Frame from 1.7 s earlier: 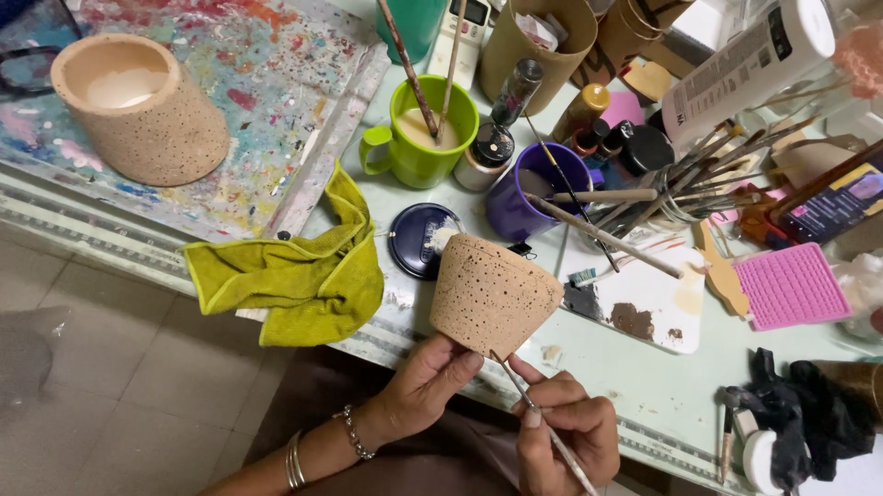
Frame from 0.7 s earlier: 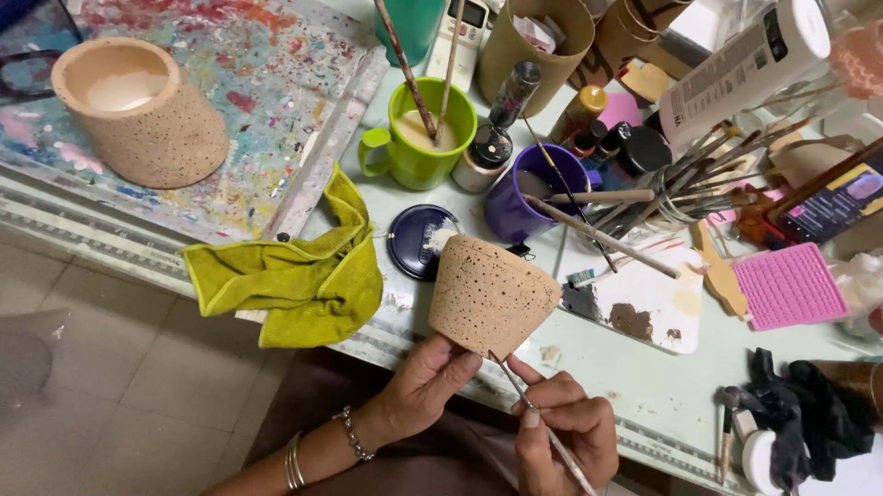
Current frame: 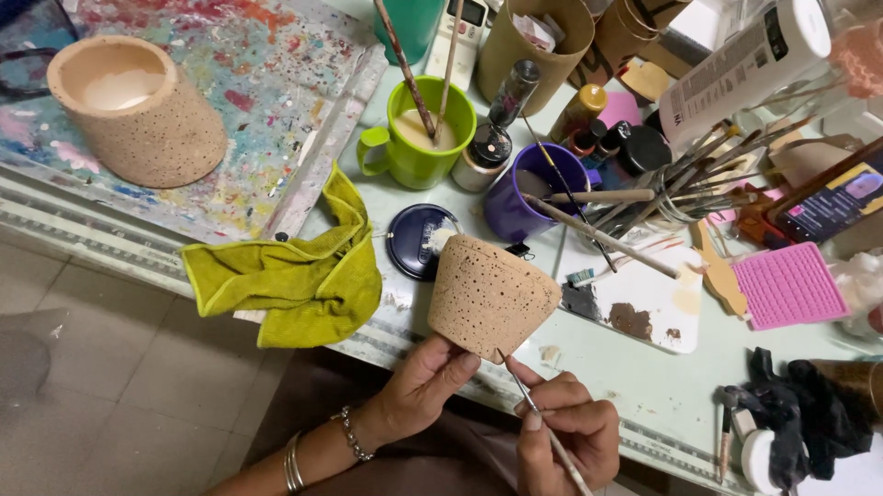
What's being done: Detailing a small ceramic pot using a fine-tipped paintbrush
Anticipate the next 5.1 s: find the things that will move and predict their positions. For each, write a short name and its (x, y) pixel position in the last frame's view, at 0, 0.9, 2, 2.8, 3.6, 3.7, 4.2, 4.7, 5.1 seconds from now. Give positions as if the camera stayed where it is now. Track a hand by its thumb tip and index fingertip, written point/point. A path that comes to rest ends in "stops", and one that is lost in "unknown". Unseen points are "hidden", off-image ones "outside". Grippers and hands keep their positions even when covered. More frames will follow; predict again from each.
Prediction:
right hand: (535, 416)/(548, 430) (536, 417)/(546, 433) (541, 413)/(552, 429) (538, 413)/(552, 425) (536, 413)/(552, 425) (539, 413)/(551, 425) (540, 412)/(553, 423) (538, 409)/(551, 420) (550, 407)/(562, 417)

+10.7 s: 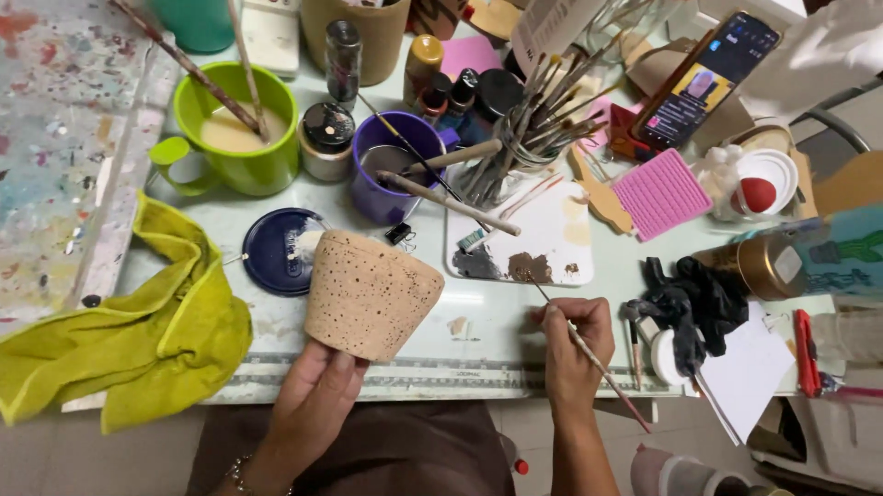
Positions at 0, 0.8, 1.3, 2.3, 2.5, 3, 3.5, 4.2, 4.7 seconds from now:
fine-tipped paintbrush: (590, 355) (604, 372) (450, 431) (437, 423) (439, 424) (448, 419) stops
left hand: (347, 353)/(349, 306) (347, 352)/(341, 313) (350, 356)/(374, 309) (342, 355)/(370, 305) (343, 354)/(370, 304) (347, 355)/(372, 314) (347, 353)/(372, 309) stops
right hand: (555, 309)/(559, 315) (569, 314)/(574, 320) (429, 419)/(442, 417) (415, 411)/(424, 411) (415, 410)/(425, 410) (423, 403)/(439, 405) stops

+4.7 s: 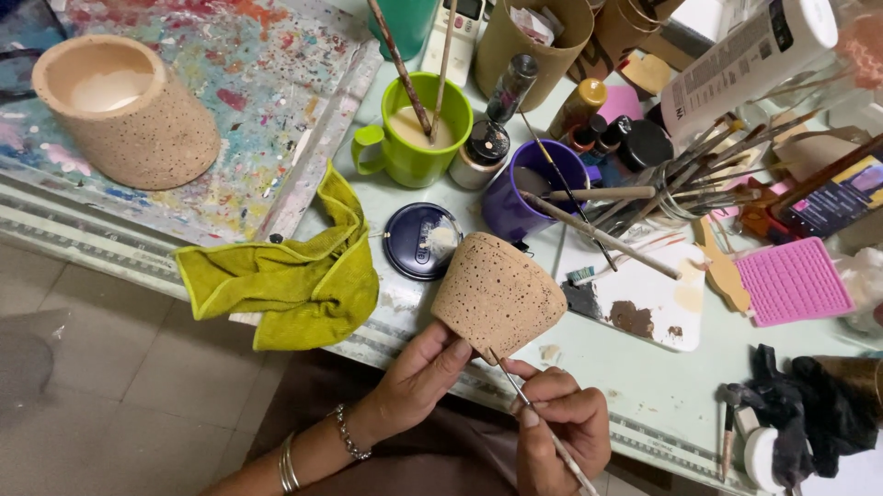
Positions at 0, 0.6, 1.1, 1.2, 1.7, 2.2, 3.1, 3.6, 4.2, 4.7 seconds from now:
fine-tipped paintbrush: (553, 437) (551, 438) (556, 442) (556, 441) (557, 440) (560, 439) (560, 433) (561, 432) (563, 435) (710, 423)
left hand: (466, 346)/(492, 310) (465, 347)/(492, 310) (463, 348)/(487, 317) (463, 347)/(488, 313) (466, 347)/(489, 306) (465, 348)/(490, 310) (466, 347)/(490, 311) (467, 346)/(491, 313) (467, 349)/(491, 309) (463, 352)/(474, 306)
right hand: (529, 410)/(542, 418) (526, 409)/(536, 418) (535, 418)/(543, 424) (535, 418)/(539, 421) (536, 416)/(545, 422) (542, 415)/(551, 419) (539, 411)/(549, 412) (540, 409)/(551, 413) (544, 412)/(553, 416) (677, 371)/(683, 374)

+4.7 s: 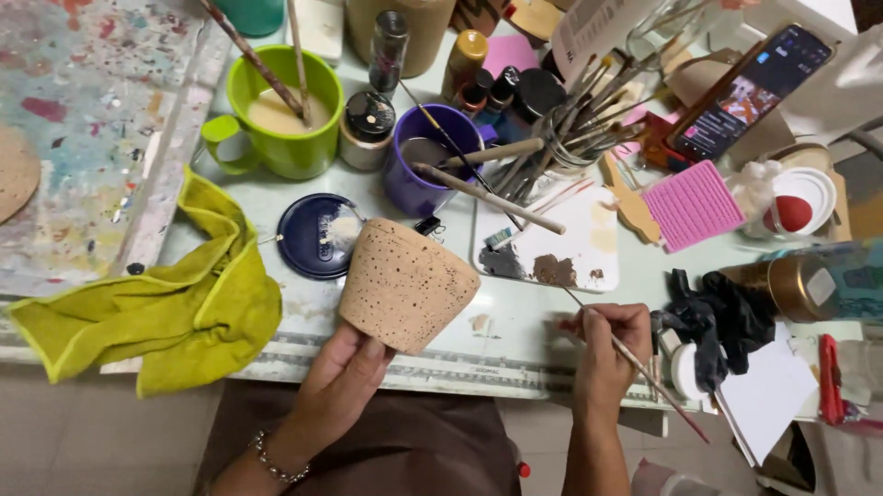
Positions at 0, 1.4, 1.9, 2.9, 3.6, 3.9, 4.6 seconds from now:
fine-tipped paintbrush: (629, 357) (496, 393) (498, 392) (503, 391) (498, 391) (499, 391) (507, 387)
right hand: (595, 313)/(600, 316) (464, 369)/(482, 377) (466, 372)/(484, 377) (469, 366)/(489, 375) (466, 367)/(486, 376) (466, 365)/(486, 373) (479, 363)/(497, 366)

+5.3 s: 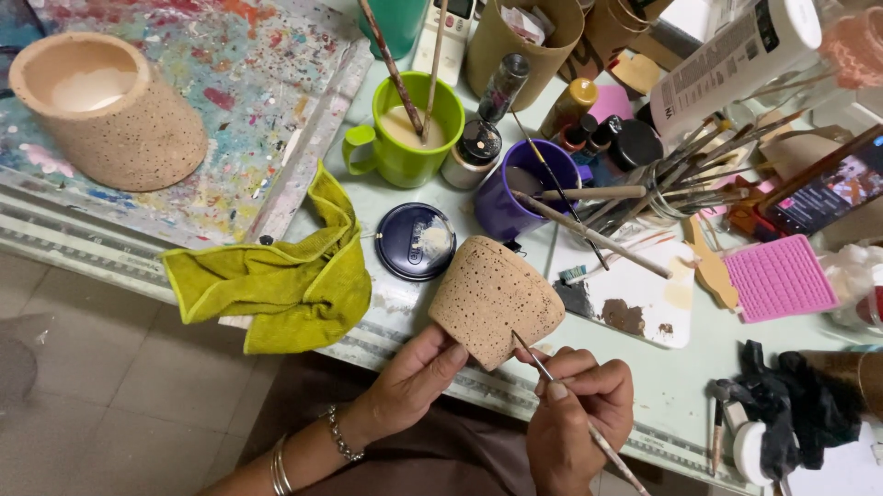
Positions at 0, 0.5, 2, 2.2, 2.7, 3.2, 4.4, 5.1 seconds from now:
fine-tipped paintbrush: (582, 416) (584, 418) (566, 420) (581, 422) (699, 406) (663, 421) (590, 416) (588, 416)
left hand: (463, 351)/(487, 311) (464, 351)/(490, 315) (464, 351)/(489, 311) (466, 353)/(490, 312) (468, 362)/(488, 325) (484, 361)/(505, 328) stops
right hand: (557, 387)/(574, 394) (558, 388)/(576, 396) (544, 388)/(559, 402) (556, 394)/(577, 407) (658, 353)/(663, 361) (647, 399)/(662, 410) (562, 385)/(580, 398) (558, 386)/(575, 396)

